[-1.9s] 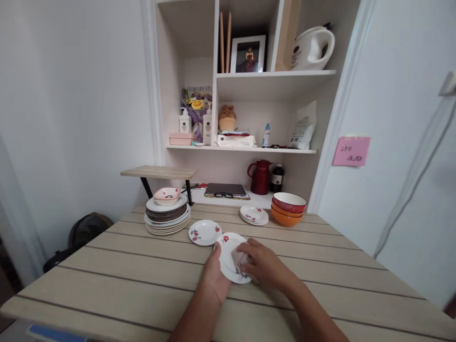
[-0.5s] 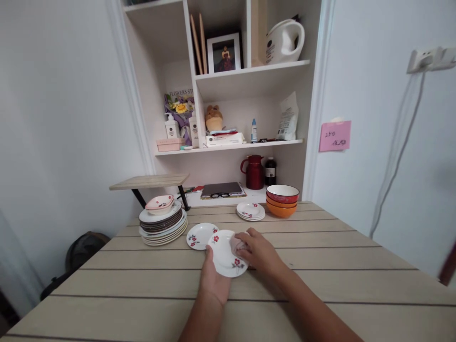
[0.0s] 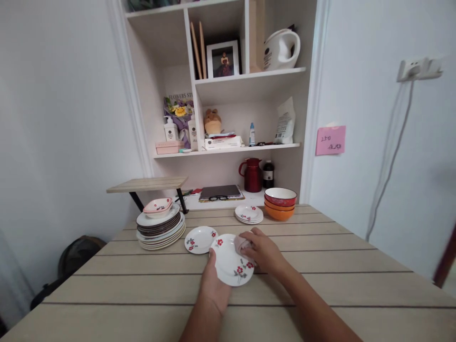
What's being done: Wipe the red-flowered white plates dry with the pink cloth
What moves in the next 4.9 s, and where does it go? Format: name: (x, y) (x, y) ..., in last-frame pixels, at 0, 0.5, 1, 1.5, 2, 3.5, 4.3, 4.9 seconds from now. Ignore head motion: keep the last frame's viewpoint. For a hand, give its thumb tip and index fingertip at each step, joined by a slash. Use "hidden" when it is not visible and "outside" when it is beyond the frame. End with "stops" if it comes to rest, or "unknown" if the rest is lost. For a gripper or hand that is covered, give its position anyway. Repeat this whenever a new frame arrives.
white plate with red flowers: (232, 259) (234, 265) (237, 264) (236, 263) (237, 264) stops
pink cloth: (242, 246) (224, 249) (247, 279) (245, 254) (238, 247) (244, 253) (259, 271) (233, 251)
right hand: (246, 251)/(239, 240) (228, 266)/(217, 253) (251, 289)/(236, 278) (250, 259)/(241, 247) (239, 252)/(234, 240) (247, 257)/(244, 246) (254, 264)/(250, 256) (230, 246)/(231, 240)

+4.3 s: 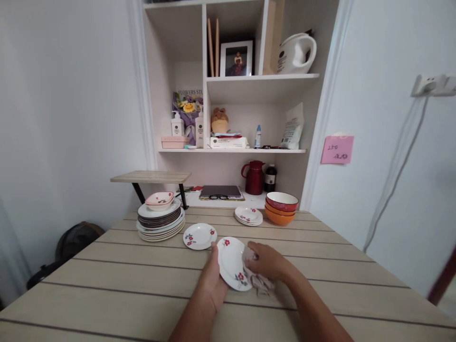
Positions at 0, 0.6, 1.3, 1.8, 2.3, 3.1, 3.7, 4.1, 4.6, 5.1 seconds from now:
white plate with red flowers: (236, 263) (235, 265) (235, 266) (235, 263) (235, 262) (234, 261) (235, 266) (228, 257) (231, 257) (227, 257)
pink cloth: (255, 271) (231, 249) (227, 255) (247, 292) (243, 255) (246, 256) (232, 245) (236, 277) (234, 255) (232, 251)
left hand: (218, 242)/(235, 243) (218, 241)/(235, 241) (216, 241)/(235, 242) (216, 241)/(237, 243) (216, 243)/(235, 241) (215, 241)/(235, 240) (217, 240)/(237, 238) (210, 241)/(228, 239) (214, 241)/(232, 236) (210, 242)/(226, 236)
right hand: (251, 264)/(248, 255) (228, 244)/(229, 239) (224, 251)/(223, 242) (239, 291)/(232, 276) (240, 250)/(241, 243) (243, 249)/(245, 243) (231, 239)/(234, 235) (232, 269)/(229, 259) (233, 244)/(235, 240) (240, 250)/(232, 241)

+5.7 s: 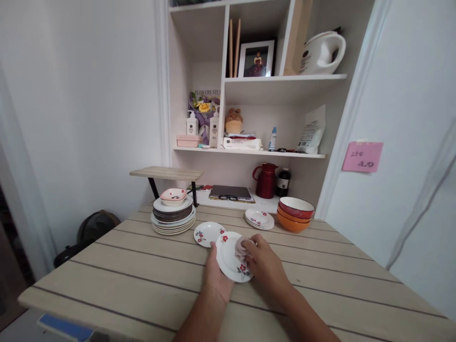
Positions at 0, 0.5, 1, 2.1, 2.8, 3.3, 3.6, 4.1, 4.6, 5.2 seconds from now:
pink cloth: (242, 249) (240, 250) hidden (243, 255) (250, 262) (235, 264) (248, 251) (239, 237) (230, 253) (240, 262)

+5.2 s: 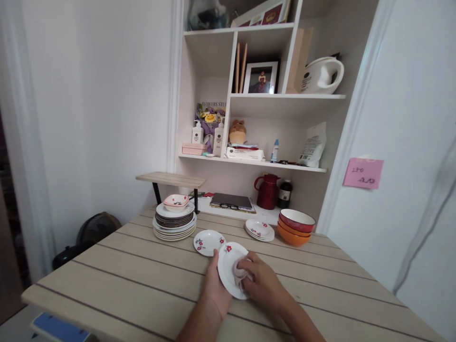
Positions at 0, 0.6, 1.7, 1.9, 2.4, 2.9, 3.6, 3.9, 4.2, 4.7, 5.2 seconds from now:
white plate with red flowers: (237, 271) (242, 275) (241, 276) (242, 277) (242, 277) (247, 278) stops
pink cloth: (240, 273) (247, 266) (238, 277) (236, 268) (252, 292) (254, 266) (252, 266) (253, 296) (246, 254) (239, 272) (263, 297)
left hand: (223, 248)/(240, 249) (227, 249)/(242, 250) (227, 250)/(244, 252) (228, 251)/(245, 252) (228, 251)/(244, 253) (229, 252)/(244, 255) (230, 252)/(244, 254) (230, 253)/(245, 254) stops
right hand: (249, 285)/(237, 278) (254, 269)/(244, 259) (245, 288)/(233, 282) (244, 273)/(234, 263) (258, 293)/(244, 285) (258, 265)/(251, 257) (255, 265)/(250, 254) (253, 292)/(243, 284) (249, 258)/(244, 248) (244, 274)/(236, 267) (261, 287)/(253, 282)

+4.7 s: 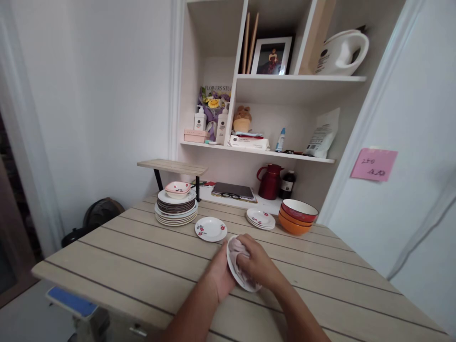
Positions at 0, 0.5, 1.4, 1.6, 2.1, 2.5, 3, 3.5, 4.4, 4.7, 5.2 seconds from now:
white plate with red flowers: (244, 263) (246, 264) (246, 266) (246, 264) (250, 265) (248, 264) (243, 253) (237, 243) (241, 249) (234, 244) (258, 269)
pink cloth: (239, 256) (261, 280) (257, 281) (241, 256) (259, 252) (260, 247) (265, 236) (253, 270) (264, 237) (260, 246) (266, 238)
left hand: (233, 239)/(250, 243) (233, 239)/(248, 242) (233, 240)/(251, 244) (230, 238)/(250, 244) (233, 238)/(247, 243) (243, 251)/(239, 240) (234, 244)/(228, 233) (228, 237)/(221, 229) (231, 237)/(231, 231) (225, 236)/(225, 230) (247, 247)/(244, 233)
right hand: (243, 258)/(236, 252) (260, 271)/(252, 266) (254, 273)/(245, 267) (243, 254)/(238, 249) (264, 249)/(258, 244) (263, 240)/(259, 234) (266, 229)/(253, 231) (247, 242)/(248, 231) (251, 241)/(253, 227) (243, 245)/(249, 227) (266, 260)/(262, 244)

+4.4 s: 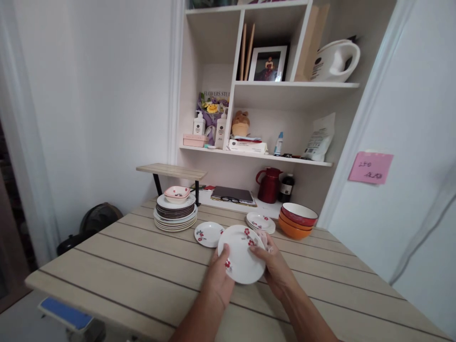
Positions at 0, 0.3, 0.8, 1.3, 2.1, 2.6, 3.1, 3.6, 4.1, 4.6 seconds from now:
white plate with red flowers: (242, 255) (235, 249) (260, 275) (247, 259) (258, 275) (241, 255) (246, 249) (259, 281) (243, 259) (256, 264)
pink cloth: (265, 242) (261, 251) (267, 243) (269, 242) (267, 244) (266, 243) (264, 272) (267, 245) (266, 245) (273, 240)
left hand: (232, 242)/(232, 236) (226, 241)/(225, 235) (248, 253)/(245, 238) (229, 242)/(226, 235) (246, 252)/(241, 237) (234, 246)/(233, 240) (233, 244)/(233, 237) (234, 244)/(248, 242) (231, 245)/(224, 235) (240, 248)/(238, 237)
right hand: (252, 246)/(254, 232) (244, 251)/(249, 232) (267, 266)/(263, 250) (255, 246)/(257, 233) (267, 267)/(261, 250) (255, 246)/(257, 231) (254, 255)/(253, 235) (263, 267)/(257, 248) (253, 245)/(255, 235) (261, 258)/(257, 237)

